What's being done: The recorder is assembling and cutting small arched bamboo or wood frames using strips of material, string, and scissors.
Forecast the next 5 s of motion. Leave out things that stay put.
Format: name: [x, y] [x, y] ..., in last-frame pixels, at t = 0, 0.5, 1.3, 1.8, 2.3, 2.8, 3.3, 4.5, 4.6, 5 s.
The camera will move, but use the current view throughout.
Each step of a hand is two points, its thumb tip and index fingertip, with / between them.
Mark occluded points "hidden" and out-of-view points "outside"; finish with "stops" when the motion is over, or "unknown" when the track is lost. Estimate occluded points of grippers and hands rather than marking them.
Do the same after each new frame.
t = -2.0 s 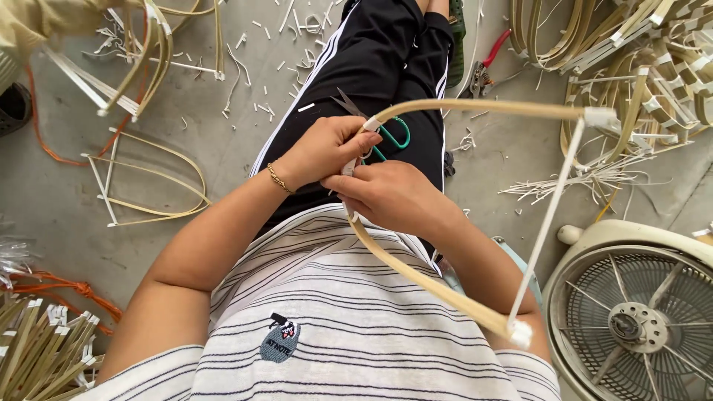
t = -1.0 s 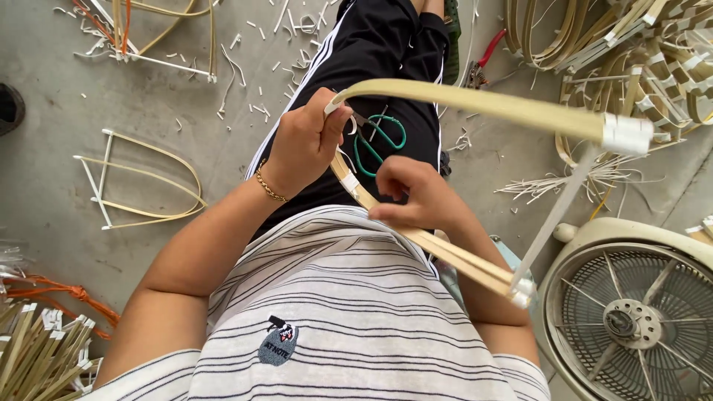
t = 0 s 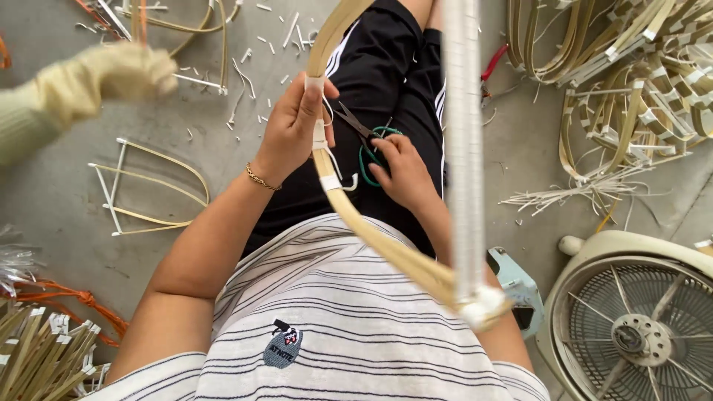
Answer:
arched bamboo frame with white crossbars: [320, 139] [315, 138] [326, 153] [331, 160] [320, 124] [318, 116] [318, 116] [314, 51] outside outside
green-handled scissors: [369, 139] [370, 180] [382, 166] [387, 155] [370, 196] [369, 199] [372, 199] [380, 149] stops
left hand: [317, 90]/[330, 95] [315, 83]/[336, 106] [331, 99]/[358, 115] [341, 108]/[374, 109] [328, 70]/[356, 67] [331, 77]/[351, 58] [332, 83]/[354, 59] [282, 29]/[267, 16] [301, 41]/[277, 15] [401, 66]/[399, 15]
right hand: [374, 163]/[375, 138] [359, 195]/[369, 159] [366, 178]/[382, 144] [372, 159]/[388, 135] [358, 217]/[358, 176] [351, 226]/[352, 182] [350, 210]/[356, 183] [458, 144]/[458, 115] [458, 144]/[458, 123] [488, 112]/[485, 109]

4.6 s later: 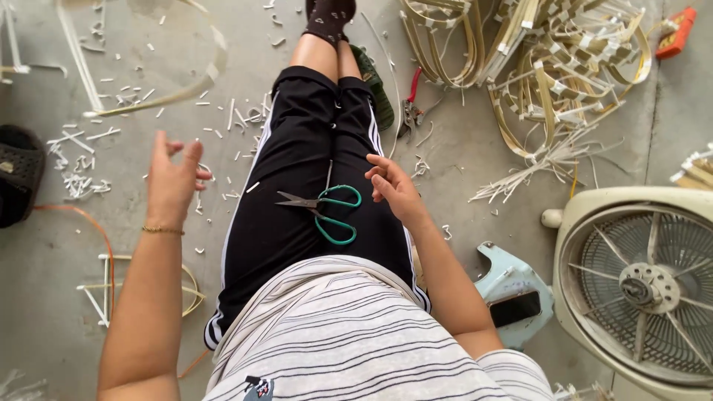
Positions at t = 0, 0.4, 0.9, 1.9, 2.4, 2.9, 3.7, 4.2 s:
arched bamboo frame with white crossbars: hidden [451, 46] [451, 46] [350, 181] [309, 186] [312, 215] [318, 212] [325, 211]
left hand: [200, 145]/[175, 130] [300, 130]/[280, 92] [310, 99]/[295, 65] [326, 139]/[325, 118] [259, 155]/[264, 147] [271, 165]/[282, 162] [306, 194]/[306, 195] [296, 178]/[301, 187]
right hand: [376, 177]/[371, 157] [405, 132]/[403, 129] [437, 52]/[461, 33] [424, 184]/[412, 173] [386, 252]/[382, 229] [356, 225]/[348, 222] [290, 238]/[292, 234] [303, 207]/[305, 212]

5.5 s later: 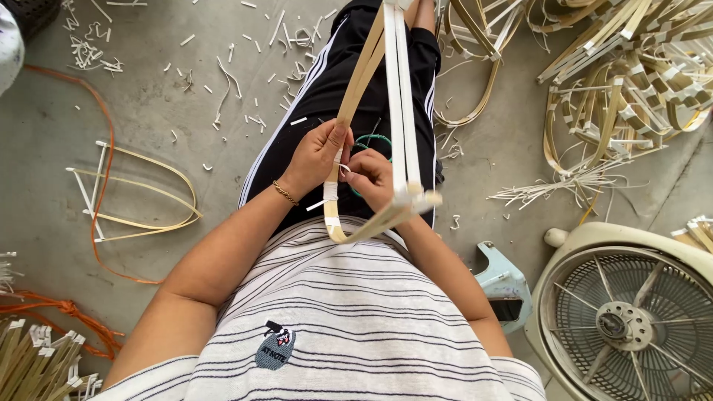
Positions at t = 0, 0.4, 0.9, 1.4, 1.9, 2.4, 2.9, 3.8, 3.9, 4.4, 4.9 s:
green-handled scissors: [369, 147] [369, 147] [369, 147] [369, 147] [369, 147] [369, 147] [369, 147] [369, 147] [369, 147] [355, 147] [357, 183]
arched bamboo frame with white crossbars: [331, 189] [326, 185] [318, 183] [320, 180] [333, 180] [335, 178] [334, 176] [337, 175] [341, 179] [301, 135] [297, 149]
left hand: [341, 125]/[350, 144] [334, 121]/[345, 139] [318, 116]/[333, 137] [331, 111]/[345, 126] [350, 120]/[353, 140] [355, 134]/[366, 129] [352, 128]/[362, 116] [369, 137]/[377, 116] [369, 139]/[376, 117] [276, 74]/[300, 69] [271, 78]/[300, 97]
right hand: [346, 175]/[345, 175] [348, 172]/[348, 164] [353, 168]/[366, 190] [374, 171]/[372, 181] [313, 208]/[312, 199] [330, 190]/[340, 187] [346, 177]/[357, 187] [352, 195]/[366, 196] [356, 189]/[369, 194] [359, 169]/[362, 143] [348, 200]/[351, 163]

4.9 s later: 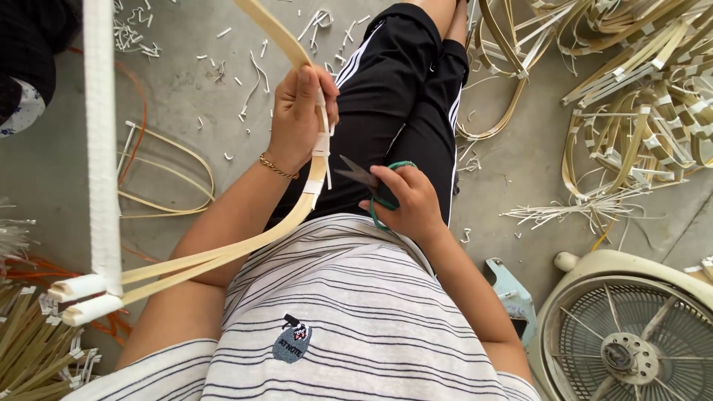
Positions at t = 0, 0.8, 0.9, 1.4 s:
green-handled scissors: [378, 185] [392, 174] [396, 170] [394, 183]
arched bamboo frame with white crossbars: [321, 145] [334, 165] [333, 172] [337, 175]
left hand: [304, 71]/[330, 93] [330, 88]/[355, 114] [337, 93]/[360, 121] [343, 102]/[362, 130]
right hand: [364, 201]/[372, 164] [372, 185]/[390, 155] [378, 178]/[395, 150] [374, 189]/[390, 161]

